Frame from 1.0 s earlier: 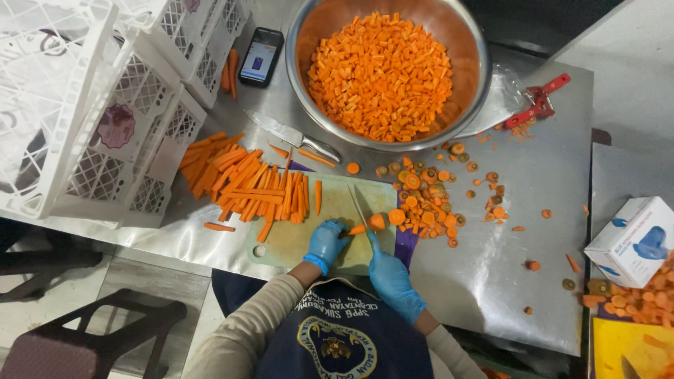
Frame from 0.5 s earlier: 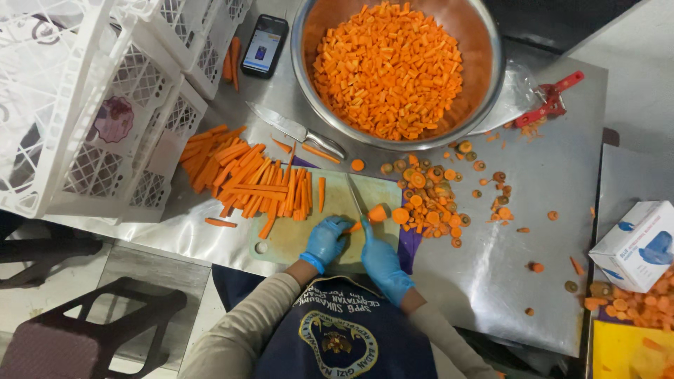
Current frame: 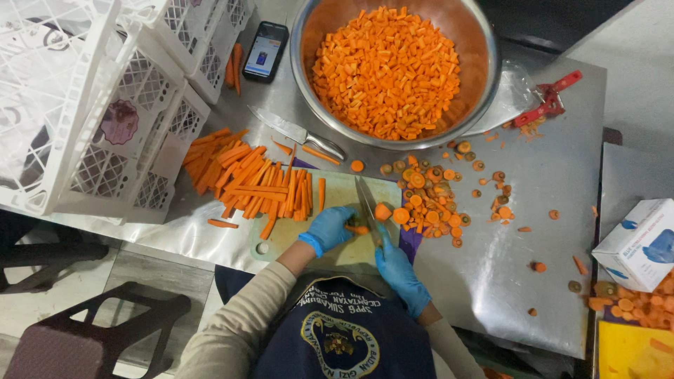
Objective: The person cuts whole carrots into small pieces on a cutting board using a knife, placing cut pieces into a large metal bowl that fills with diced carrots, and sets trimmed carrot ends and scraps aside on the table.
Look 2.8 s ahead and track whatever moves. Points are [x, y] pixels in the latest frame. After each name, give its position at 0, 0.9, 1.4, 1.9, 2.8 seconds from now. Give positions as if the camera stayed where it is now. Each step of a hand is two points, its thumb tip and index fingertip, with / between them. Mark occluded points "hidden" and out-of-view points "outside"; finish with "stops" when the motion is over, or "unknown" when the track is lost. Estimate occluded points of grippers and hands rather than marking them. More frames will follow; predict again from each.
kitchen knife: [370, 214] [361, 217] [362, 215] [361, 215] [401, 205]
small tapered carrot piece: [359, 230] [357, 222] [359, 222] [360, 225] [361, 200]
left hand: [354, 232]/[358, 212] [359, 220]/[354, 203] [360, 222]/[354, 206] stops
right hand: [375, 245]/[380, 219] [367, 254]/[374, 229] [368, 254]/[372, 228] [369, 253]/[371, 225] [397, 243]/[410, 218]

